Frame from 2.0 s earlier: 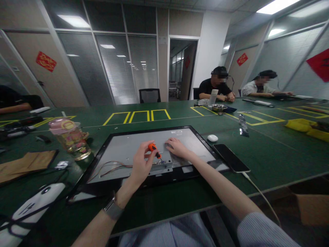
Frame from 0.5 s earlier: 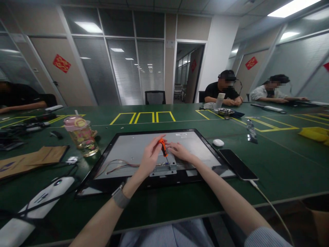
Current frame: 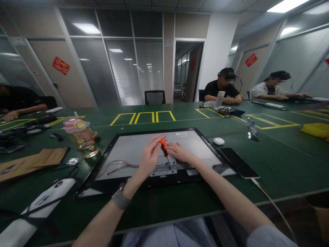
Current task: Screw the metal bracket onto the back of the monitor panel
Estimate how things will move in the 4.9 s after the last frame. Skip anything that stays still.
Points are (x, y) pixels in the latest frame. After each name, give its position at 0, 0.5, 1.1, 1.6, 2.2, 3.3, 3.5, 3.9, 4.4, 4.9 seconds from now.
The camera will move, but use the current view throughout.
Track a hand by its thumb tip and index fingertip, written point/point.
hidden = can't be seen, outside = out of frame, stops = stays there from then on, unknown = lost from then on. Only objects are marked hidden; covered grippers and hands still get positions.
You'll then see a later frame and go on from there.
left hand: (161, 144)/(166, 138) (159, 144)/(163, 137) (161, 143)/(162, 140) (163, 145)/(165, 142) (156, 142)/(162, 138) (162, 144)/(165, 139) (160, 143)/(165, 139) (160, 145)/(162, 140) (159, 147)/(163, 144) (164, 149)/(163, 144)

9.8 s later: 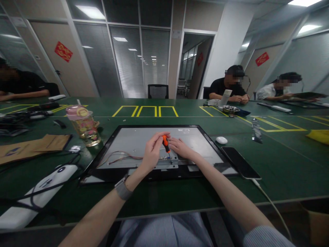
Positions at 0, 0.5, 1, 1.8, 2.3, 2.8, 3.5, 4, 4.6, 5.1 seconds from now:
left hand: (163, 137)/(171, 135) (163, 137)/(170, 134) (164, 138)/(171, 132) (168, 141)/(171, 138) (169, 141)/(171, 135) (166, 139)/(170, 136) (165, 138)/(169, 134) stops

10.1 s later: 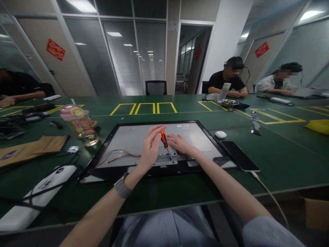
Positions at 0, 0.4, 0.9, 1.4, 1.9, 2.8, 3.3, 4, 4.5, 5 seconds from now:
left hand: (161, 134)/(166, 129) (165, 137)/(166, 132) (167, 138)/(167, 134) (166, 137)/(168, 133) (162, 135)/(167, 129) (162, 135)/(167, 129) (163, 135)/(168, 130) stops

